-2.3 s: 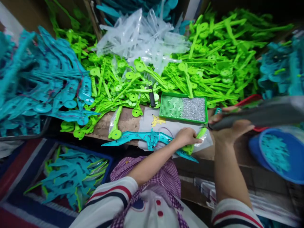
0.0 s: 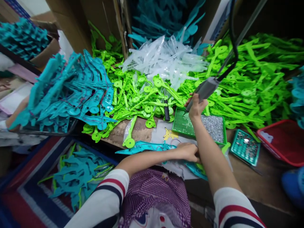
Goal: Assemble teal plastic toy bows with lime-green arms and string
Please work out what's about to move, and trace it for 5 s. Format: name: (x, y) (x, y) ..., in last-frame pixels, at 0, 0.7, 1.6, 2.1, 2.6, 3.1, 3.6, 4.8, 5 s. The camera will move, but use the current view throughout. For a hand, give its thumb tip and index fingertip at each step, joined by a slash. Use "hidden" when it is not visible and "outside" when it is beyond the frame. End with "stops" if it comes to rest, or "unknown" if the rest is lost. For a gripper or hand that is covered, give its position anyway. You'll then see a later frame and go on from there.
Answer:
grey electric screwdriver: (203, 91) (204, 91) outside (286, 187) (266, 164) (250, 147) (196, 117) (172, 89) (172, 89)
lime-green bow arm: (219, 154) (220, 153) (216, 161) (218, 166) (213, 163) stops
left hand: (203, 165)/(197, 158) (204, 166)/(197, 159) (203, 163)/(201, 159) (206, 165)/(202, 164) (203, 164)/(201, 160) (185, 150)/(189, 149) (170, 162)/(170, 158) (175, 144)/(179, 142) (168, 148)/(172, 148)
right hand: (196, 93)/(190, 96) (197, 93)/(191, 94) (287, 219)/(245, 172) unknown

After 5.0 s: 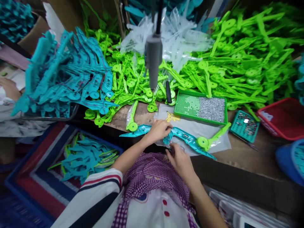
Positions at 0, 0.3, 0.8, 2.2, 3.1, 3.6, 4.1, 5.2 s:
left hand: (170, 129)/(173, 130) (168, 130)/(170, 130) (169, 133)/(168, 133) (171, 130)/(174, 130) (171, 129)/(171, 130) (170, 139)/(170, 140) (172, 140)/(171, 141) (173, 139)/(171, 140)
right hand: (168, 149)/(168, 146) (172, 137)/(171, 135) (166, 122)/(165, 124) (182, 122)/(178, 119) (166, 133)/(165, 132) (176, 127)/(176, 127) (178, 133)/(172, 131) (174, 129)/(175, 132)

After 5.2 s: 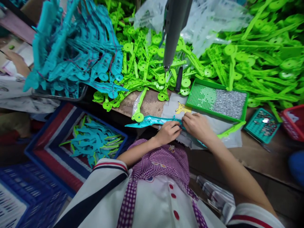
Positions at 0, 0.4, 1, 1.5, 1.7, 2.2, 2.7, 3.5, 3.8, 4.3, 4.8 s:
left hand: (181, 130)/(179, 131) (181, 130)/(179, 131) (181, 131)/(181, 131) (182, 126)/(181, 125) (181, 125)/(181, 120) (180, 124)/(181, 121) (180, 125)/(183, 122) (181, 126)/(180, 126) (180, 126)/(180, 126) (180, 124)/(181, 124) (178, 134)/(182, 124)
right hand: (183, 121)/(184, 123) (182, 121)/(181, 122) (180, 121)/(183, 122) (180, 121)/(182, 121) (179, 122)/(181, 121) (180, 123)/(183, 123) (180, 123)/(183, 122) (187, 123)/(184, 121) (183, 128)/(182, 126) (183, 130)/(180, 125) (184, 134)/(181, 125)

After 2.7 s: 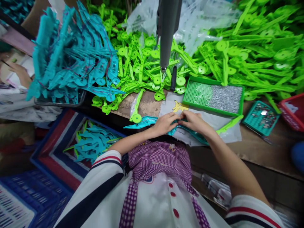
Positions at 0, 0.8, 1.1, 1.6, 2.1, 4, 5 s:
teal bow cover shell: hidden hidden hidden hidden hidden outside (181, 121)
left hand: (177, 123)/(180, 120) (178, 123)/(178, 124) (178, 124)/(178, 124) (178, 122)/(179, 122) (176, 132)/(180, 122) (168, 128)/(179, 120) (185, 140)/(178, 132)
right hand: (178, 121)/(181, 119) (183, 120)/(180, 118) (181, 126)/(180, 124) (180, 128)/(178, 123) (182, 131)/(179, 123) outside (196, 122)/(191, 114)

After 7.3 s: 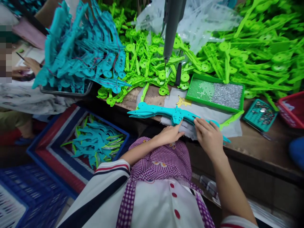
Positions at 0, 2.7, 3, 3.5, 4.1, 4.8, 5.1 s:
small teal plastic piece: hidden (265, 124) (191, 104) (198, 113) (195, 111) (194, 116) (194, 116)
left hand: (184, 133)/(183, 119) (168, 115)/(170, 111) stops
right hand: (196, 127)/(191, 120) (251, 118)/(259, 117) (194, 98)/(197, 91) (198, 114)/(199, 110) (195, 116)/(193, 109) (197, 118)/(191, 119) (197, 118)/(192, 118)

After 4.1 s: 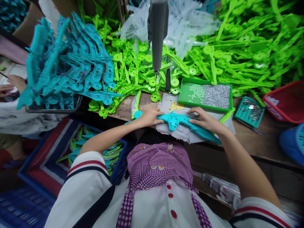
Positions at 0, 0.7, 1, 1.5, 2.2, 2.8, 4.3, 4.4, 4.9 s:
grey electric screwdriver: (158, 32) (158, 32) (158, 32) (158, 32) (158, 32) (158, 32) (215, 48) (215, 51) (217, 40)
right hand: (189, 121)/(186, 114) (191, 123)/(185, 123) (191, 123)/(186, 123) (190, 122)/(189, 121) (187, 122)/(188, 122) (187, 122)/(189, 117) (202, 63)/(190, 63) (208, 63)/(194, 65) (210, 48)/(195, 53)

